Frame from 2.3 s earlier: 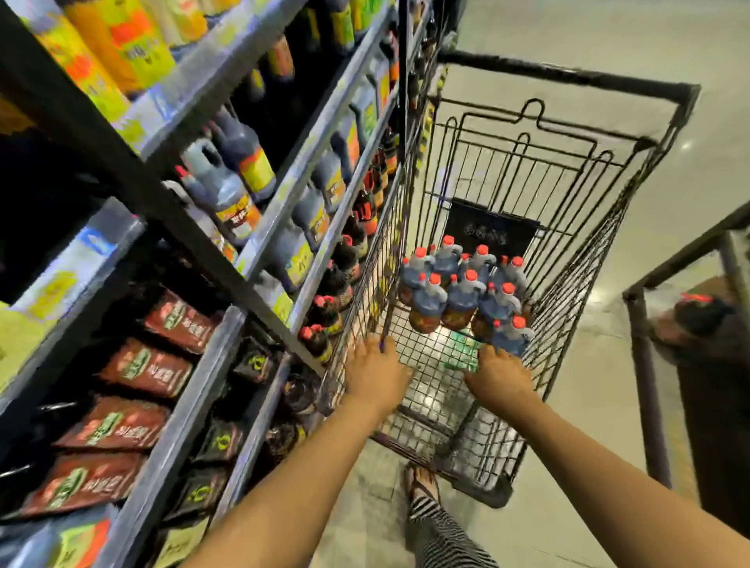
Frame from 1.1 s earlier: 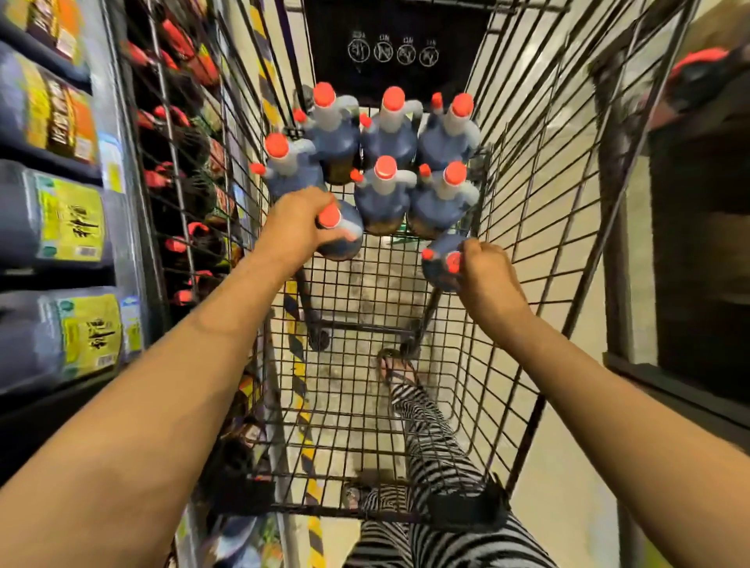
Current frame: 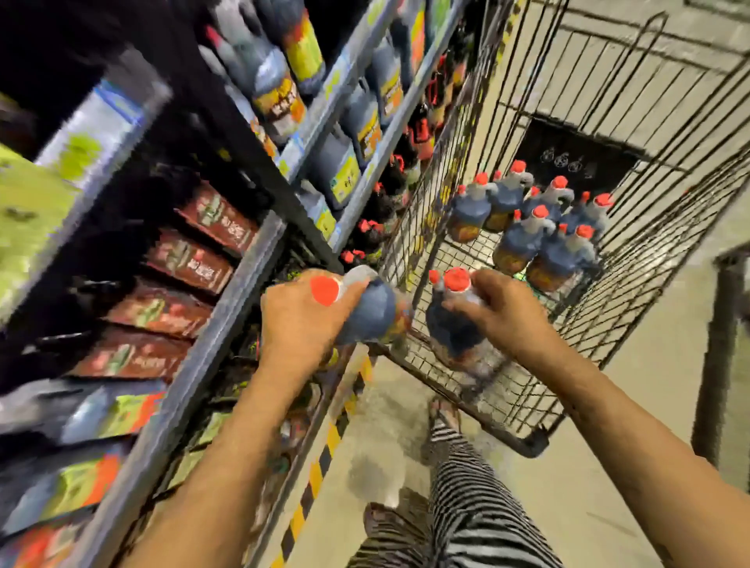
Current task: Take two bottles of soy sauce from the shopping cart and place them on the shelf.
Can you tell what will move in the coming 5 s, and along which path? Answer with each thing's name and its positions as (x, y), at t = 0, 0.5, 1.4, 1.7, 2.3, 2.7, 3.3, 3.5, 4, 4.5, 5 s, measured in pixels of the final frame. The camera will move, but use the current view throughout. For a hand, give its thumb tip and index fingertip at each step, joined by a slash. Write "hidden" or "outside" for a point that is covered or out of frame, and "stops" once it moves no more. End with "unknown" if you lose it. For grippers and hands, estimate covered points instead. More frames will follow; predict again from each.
red-capped soy sauce jug: (369, 310) outside hidden hidden outside outside outside outside outside outside outside
red-capped soy sauce jug: (455, 319) outside hidden hidden outside outside outside outside outside outside outside
right hand: (439, 305)/(461, 307) outside/(79, 494) unknown

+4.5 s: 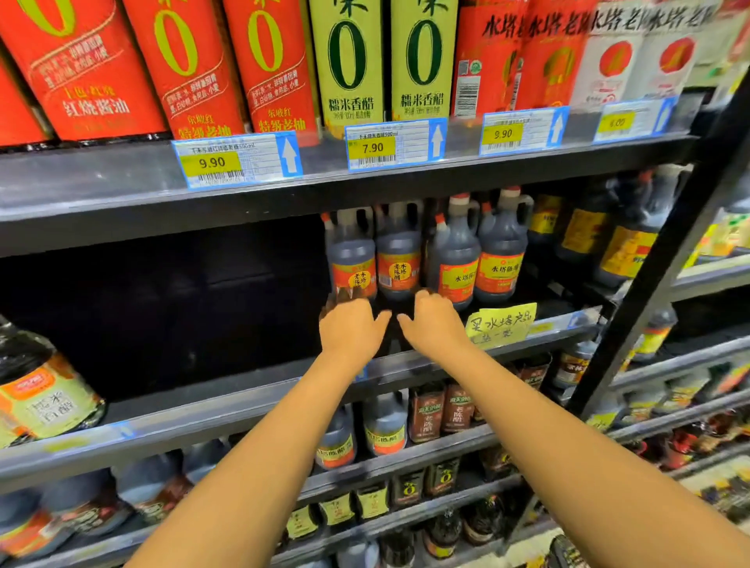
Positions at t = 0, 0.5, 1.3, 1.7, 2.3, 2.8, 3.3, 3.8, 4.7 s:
red-capped soy sauce jug: hidden hidden outside outside outside outside outside outside (507, 474)
red-capped soy sauce jug: hidden hidden outside outside outside outside outside outside (633, 533)
left hand: (388, 308)/(361, 308) (501, 446)/(476, 379) outside/(703, 555) outside outside outside outside outside (537, 505)/(495, 453)
right hand: (403, 315)/(420, 308) (519, 455)/(557, 423) outside outside outside outside outside outside (638, 495)/(628, 487)

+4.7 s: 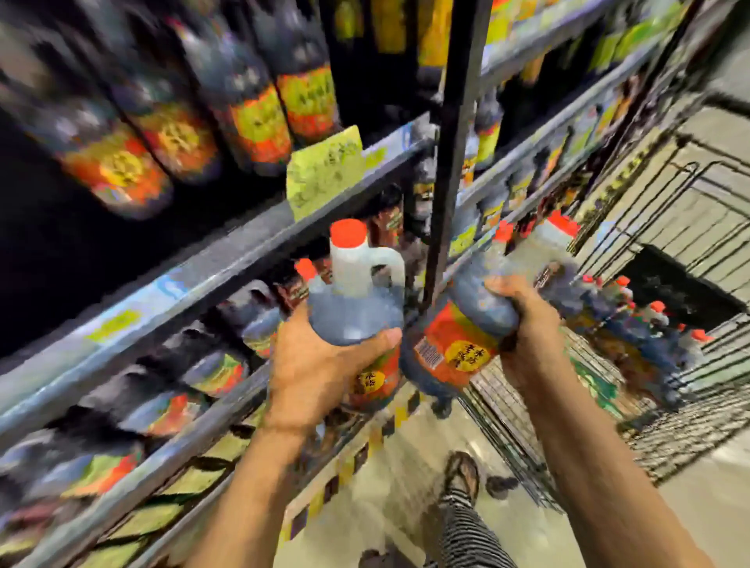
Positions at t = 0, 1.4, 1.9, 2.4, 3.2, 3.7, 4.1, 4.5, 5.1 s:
red-capped soy sauce jug: (356, 322) (29, 207) (82, 222) (97, 214) (110, 185) (102, 177) stops
red-capped soy sauce jug: (478, 316) (195, 136) (186, 146) (176, 157) (179, 136) (171, 132) stops
left hand: (387, 338)/(344, 307) (58, 172)/outside (115, 195)/(33, 201) (119, 188)/(93, 207) (122, 200)/(71, 193) (115, 190)/(69, 190) (114, 192)/(84, 212) (207, 213)/(137, 192) (473, 350)/(446, 303)
right hand: (476, 283)/(470, 279) (130, 65)/(167, 94) (113, 81)/(153, 100) (128, 143)/(172, 159) (186, 173)/(207, 158) (163, 155)/(207, 133) (186, 166)/(207, 154) (260, 203)/(293, 178) (506, 372)/(537, 356)

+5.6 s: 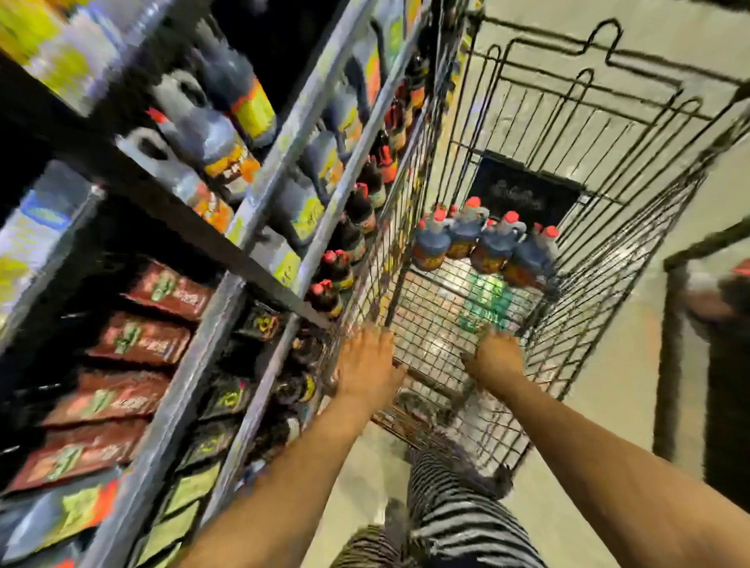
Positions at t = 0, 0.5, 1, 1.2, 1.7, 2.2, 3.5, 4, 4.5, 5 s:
red-capped soy sauce jug: (431, 240) (431, 240) (435, 242) (431, 253) (405, 310) (207, 534) hidden outside outside outside
red-capped soy sauce jug: (533, 258) (533, 258) (531, 256) (525, 266) (456, 340) (356, 457) hidden hidden outside outside
left hand: (409, 358)/(384, 320) (452, 258)/(425, 225) (445, 232)/(433, 225) (442, 244)/(424, 239) (410, 296)/(392, 292) (187, 555)/(141, 560) unknown
right hand: (463, 352)/(490, 332) (523, 271)/(550, 270) (547, 253)/(550, 256) (539, 265)/(540, 266) (472, 323)/(470, 334) (340, 439)/(383, 472) unknown

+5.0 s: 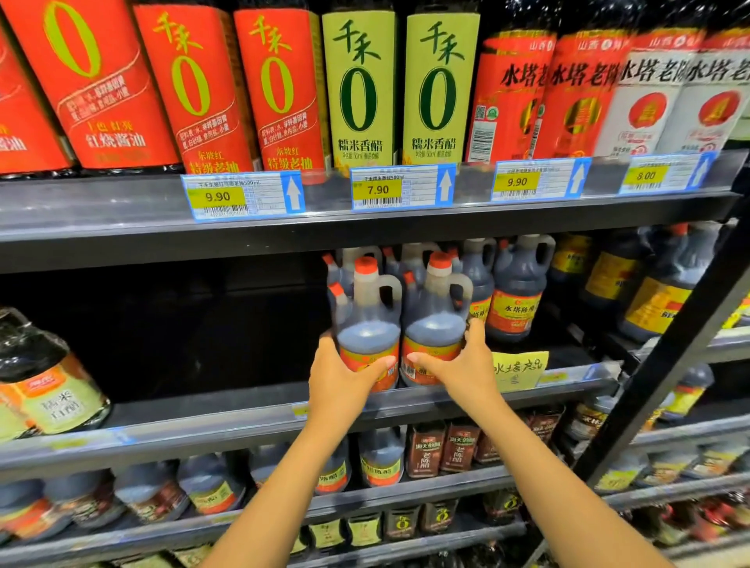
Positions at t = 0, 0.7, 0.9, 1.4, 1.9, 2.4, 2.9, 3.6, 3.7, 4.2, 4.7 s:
left hand: (393, 358)/(352, 338) (385, 377)/(347, 338) (382, 380)/(345, 337) (467, 441)/(418, 383) outside outside outside outside outside outside outside/(435, 564)
right hand: (408, 358)/(447, 331) (414, 370)/(441, 334) (414, 374)/(441, 338) (476, 437)/(521, 396) outside outside outside outside outside outside outside

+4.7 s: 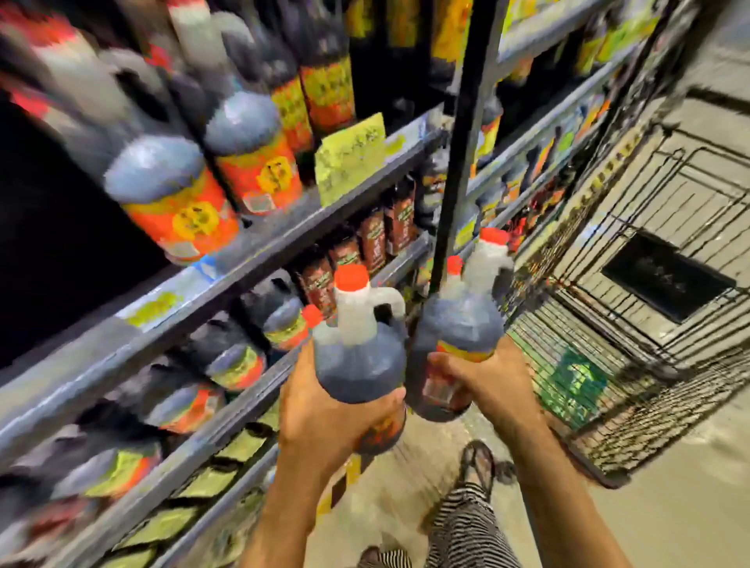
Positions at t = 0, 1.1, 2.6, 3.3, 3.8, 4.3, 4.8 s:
red-capped soy sauce jug: (359, 363) outside outside outside outside outside outside
red-capped soy sauce jug: (457, 334) outside outside outside outside outside outside
left hand: (402, 373)/(362, 349) outside outside outside outside outside outside
right hand: (427, 362)/(444, 335) outside outside/(86, 178) outside/(61, 156) (3, 196)/(61, 175) (10, 278)/(53, 220) outside

